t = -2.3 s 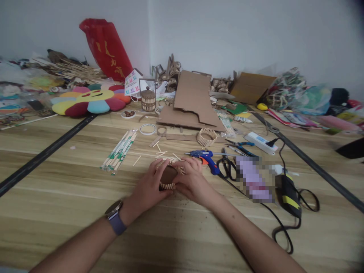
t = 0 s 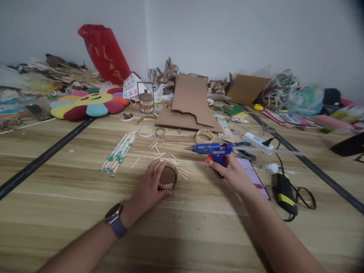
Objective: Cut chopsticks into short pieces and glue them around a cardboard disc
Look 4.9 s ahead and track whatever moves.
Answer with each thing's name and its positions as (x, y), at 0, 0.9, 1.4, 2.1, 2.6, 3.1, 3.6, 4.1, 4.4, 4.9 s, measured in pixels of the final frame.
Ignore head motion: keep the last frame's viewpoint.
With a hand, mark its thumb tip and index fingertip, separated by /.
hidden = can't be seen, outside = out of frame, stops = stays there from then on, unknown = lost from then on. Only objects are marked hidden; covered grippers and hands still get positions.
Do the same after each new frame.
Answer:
blue hot glue gun: (215, 151) (197, 187) (195, 188) (195, 187) (194, 187) (198, 183) (205, 159) stops
right hand: (209, 162)/(209, 158) (189, 196)/(191, 193) (186, 197)/(189, 193) (185, 197)/(188, 191) (185, 197)/(189, 192) (189, 189)/(190, 186) (209, 164)/(207, 164) (190, 170)/(184, 166) (194, 171)/(189, 168) (196, 172)/(191, 171)

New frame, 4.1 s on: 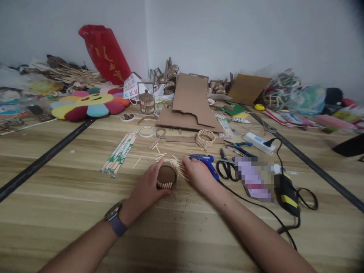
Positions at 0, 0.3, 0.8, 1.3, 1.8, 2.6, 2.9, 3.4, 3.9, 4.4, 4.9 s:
right hand: (190, 170)/(185, 166) (195, 172)/(190, 169) (197, 172)/(192, 172) (178, 185)/(176, 186) (175, 184)/(172, 184) (174, 182)/(172, 184) (173, 183)/(169, 182) (209, 164)/(209, 165) (209, 170)/(209, 169) (211, 176)/(211, 171) (215, 180)/(213, 169)

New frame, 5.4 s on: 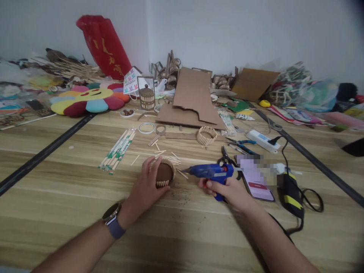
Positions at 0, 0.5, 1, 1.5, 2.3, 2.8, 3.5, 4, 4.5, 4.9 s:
blue hot glue gun: (213, 172) (196, 186) (192, 188) (191, 188) (191, 188) (191, 188) (191, 188) (191, 188) (215, 162) (206, 157)
right hand: (203, 182)/(201, 183) (188, 191)/(190, 190) (185, 193)/(189, 194) (185, 193)/(188, 194) (184, 193)/(189, 194) (183, 193)/(189, 195) (184, 193)/(189, 195) (184, 192)/(189, 194) (205, 166)/(206, 171) (209, 167)/(206, 162)

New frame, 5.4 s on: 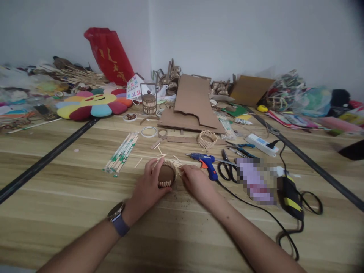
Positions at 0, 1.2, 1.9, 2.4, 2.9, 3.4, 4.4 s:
right hand: (186, 174)/(182, 173) (177, 188)/(174, 188) (176, 184)/(173, 187) (175, 184)/(173, 186) (175, 183)/(173, 186) (186, 173)/(183, 168) (209, 177)/(210, 170)

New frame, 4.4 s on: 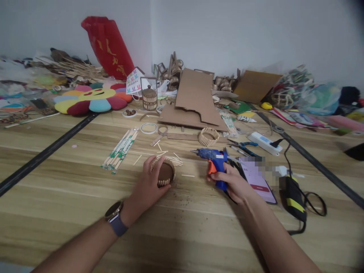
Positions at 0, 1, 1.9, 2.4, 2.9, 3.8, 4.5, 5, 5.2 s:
blue hot glue gun: (214, 156) (195, 182) (193, 183) (192, 183) (209, 169) (207, 158) stops
short chopstick piece: (188, 176) (188, 176) (188, 176) (188, 176) (188, 176) (185, 177) (183, 181) hidden hidden
right hand: (210, 176)/(212, 169) (187, 192)/(187, 186) (185, 192)/(189, 188) (185, 191)/(188, 186) (197, 175)/(200, 174) (190, 179)/(185, 176) (184, 183)/(179, 185) (175, 180)/(172, 181) (174, 181)/(171, 182)

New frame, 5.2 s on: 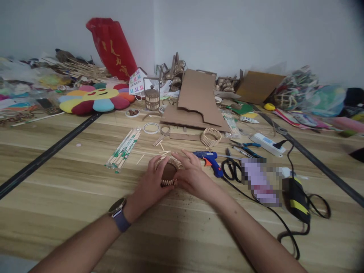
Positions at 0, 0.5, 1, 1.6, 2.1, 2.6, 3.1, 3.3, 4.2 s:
blue hot glue gun: (210, 158) (210, 158) (210, 158) (210, 158) (210, 158) (210, 157) (218, 149) (224, 156) (197, 183)
right hand: (177, 181)/(174, 182) (176, 179)/(174, 181) (174, 178)/(173, 179) (175, 178)/(173, 179) (190, 163)/(187, 158) (209, 165)/(213, 166) (215, 164)/(218, 161) (215, 168)/(216, 167) (188, 190)/(194, 192)

